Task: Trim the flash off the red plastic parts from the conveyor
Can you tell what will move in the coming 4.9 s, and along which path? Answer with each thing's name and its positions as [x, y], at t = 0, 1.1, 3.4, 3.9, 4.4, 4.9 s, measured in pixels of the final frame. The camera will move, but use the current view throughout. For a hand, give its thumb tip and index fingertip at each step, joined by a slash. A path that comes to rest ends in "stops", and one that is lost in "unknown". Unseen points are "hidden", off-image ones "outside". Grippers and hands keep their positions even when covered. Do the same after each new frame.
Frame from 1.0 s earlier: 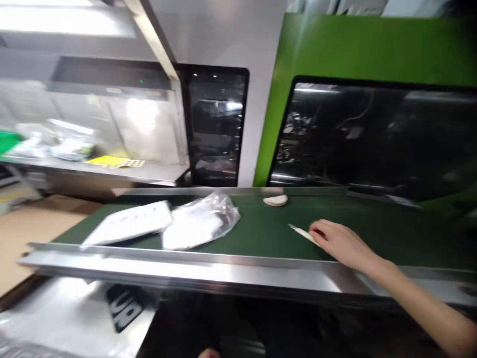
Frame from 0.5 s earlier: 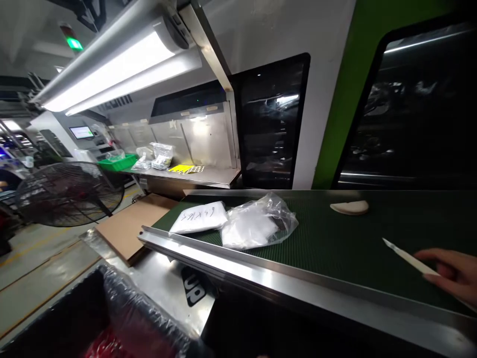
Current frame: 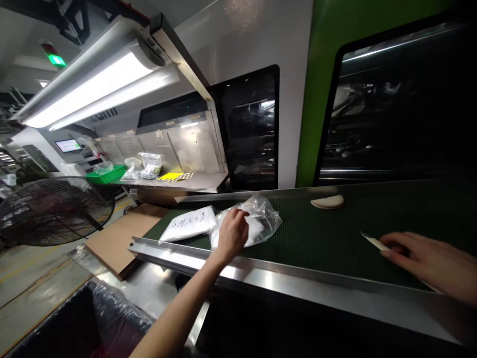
cream-handled trimming knife: [386, 251] [421, 233] [378, 238] [378, 238] [378, 238] [378, 251]
red plastic part: hidden hidden [438, 185] [243, 258] hidden hidden
red plastic part: hidden hidden hidden hidden [332, 234] [337, 250]
left hand: [248, 227]/[251, 222] [239, 214]/[241, 212] [253, 213]/[252, 212] [254, 254]/[255, 248] unknown
right hand: [380, 250]/[377, 245] [381, 239]/[389, 243] [447, 194]/[449, 192] [285, 248]/[284, 246] [330, 239]/[330, 237] [377, 245]/[375, 236]

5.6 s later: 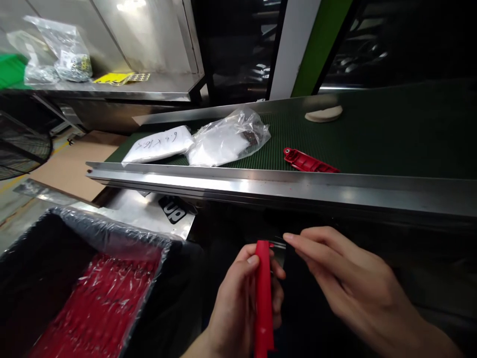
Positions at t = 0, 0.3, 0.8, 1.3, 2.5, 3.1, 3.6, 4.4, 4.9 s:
cream-handled trimming knife: [282, 240] [277, 243] [280, 247] [279, 250] [273, 273] [261, 302] [284, 289] [319, 260] [336, 259]
red plastic part: [263, 298] [262, 302] [265, 303] [265, 304] [264, 304] [255, 283] [249, 274] [257, 304] [263, 303]
left hand: [258, 255]/[271, 256] [256, 258]/[271, 259] [256, 260]/[273, 262] [256, 262]/[274, 264] [260, 258]/[276, 262] [249, 242]/[263, 241] [244, 235]/[257, 235] [281, 279]/[268, 272] [291, 296]/[274, 288]
right hand: [313, 262]/[286, 240] [308, 267]/[285, 248] [307, 274]/[286, 255] [305, 271]/[283, 255] [308, 292]/[284, 275] [302, 318]/[271, 305] [318, 313]/[293, 296] [304, 279]/[281, 261] [318, 271]/[295, 251]

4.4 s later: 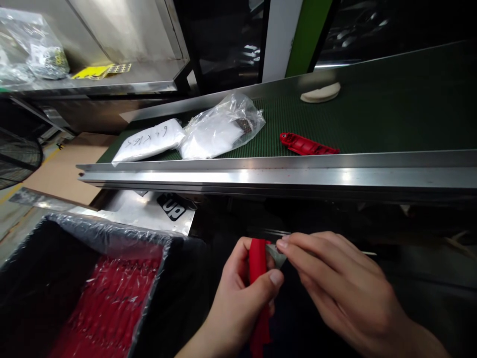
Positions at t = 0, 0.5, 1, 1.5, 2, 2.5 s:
cream-handled trimming knife: [320, 249] [335, 248] [302, 258] [294, 260] [310, 239] [339, 250]
red plastic part: [259, 295] [265, 293] [265, 299] [266, 300] [280, 308] [263, 322]
left hand: [282, 269]/[268, 262] [293, 284]/[275, 278] [279, 273]/[285, 271] [277, 275]/[289, 273] [291, 309]/[307, 295] [261, 268]/[303, 299]
right hand: [306, 266]/[281, 250] [320, 257]/[295, 239] [330, 279]/[304, 261] [322, 279]/[297, 261] [330, 263]/[313, 244] [321, 278]/[295, 269]

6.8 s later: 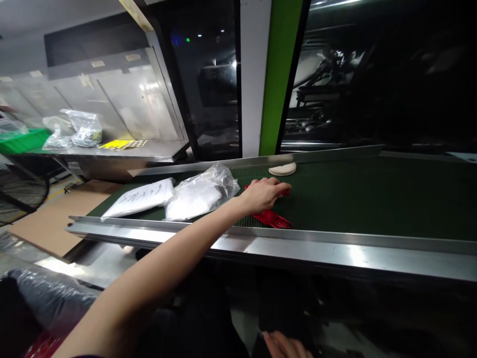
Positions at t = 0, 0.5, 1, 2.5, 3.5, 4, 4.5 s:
cream-handled trimming knife: hidden hidden hidden [211, 329] outside outside outside
red plastic part: [271, 219] [274, 217] [210, 213] outside outside outside [188, 350]
left hand: [284, 195]/[293, 190] [260, 217]/[277, 217] [207, 221]/[201, 191] [188, 334]/[206, 348] [187, 319]/[202, 331] [186, 303]/[199, 309] [183, 297]/[198, 304]

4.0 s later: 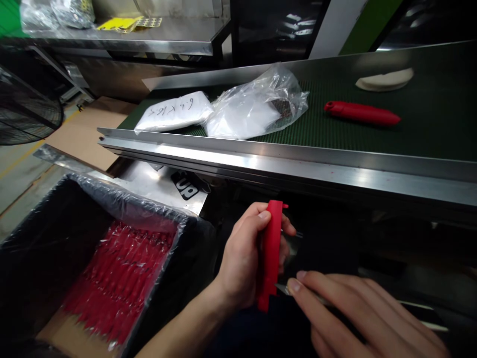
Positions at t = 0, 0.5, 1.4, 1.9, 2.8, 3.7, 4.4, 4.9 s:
cream-handled trimming knife: [336, 285] [337, 296] [369, 252] [332, 217] [331, 235] [375, 263] [351, 269] [325, 262]
red plastic part: [271, 256] [270, 248] [284, 268] [306, 279] [312, 290] [311, 304] [288, 300] [283, 289]
left hand: [269, 211]/[284, 218] [264, 205]/[280, 214] [324, 266]/[299, 246] [339, 282]/[316, 261] [323, 285]/[340, 272] [302, 269]/[350, 317] [292, 268]/[314, 274] [298, 276]/[293, 265]

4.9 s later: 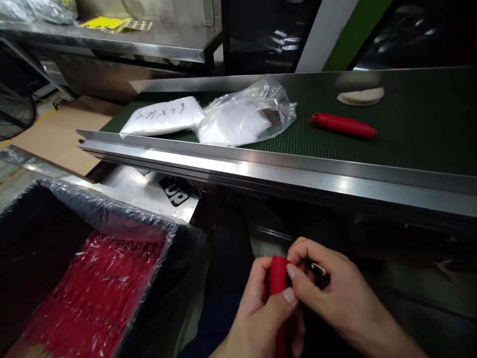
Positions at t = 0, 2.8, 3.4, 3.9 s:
cream-handled trimming knife: [317, 270] [398, 154] stops
red plastic part: [278, 300] [234, 272] [290, 314] hidden
small clear plastic bag: hidden [250, 263] [289, 282] [288, 264]
left hand: [292, 286]/[287, 274] [255, 267]/[242, 259] [271, 321]/[278, 278] [278, 266]/[274, 273]
right hand: [291, 267]/[293, 278] [262, 262]/[253, 269] [303, 315]/[294, 310] unknown

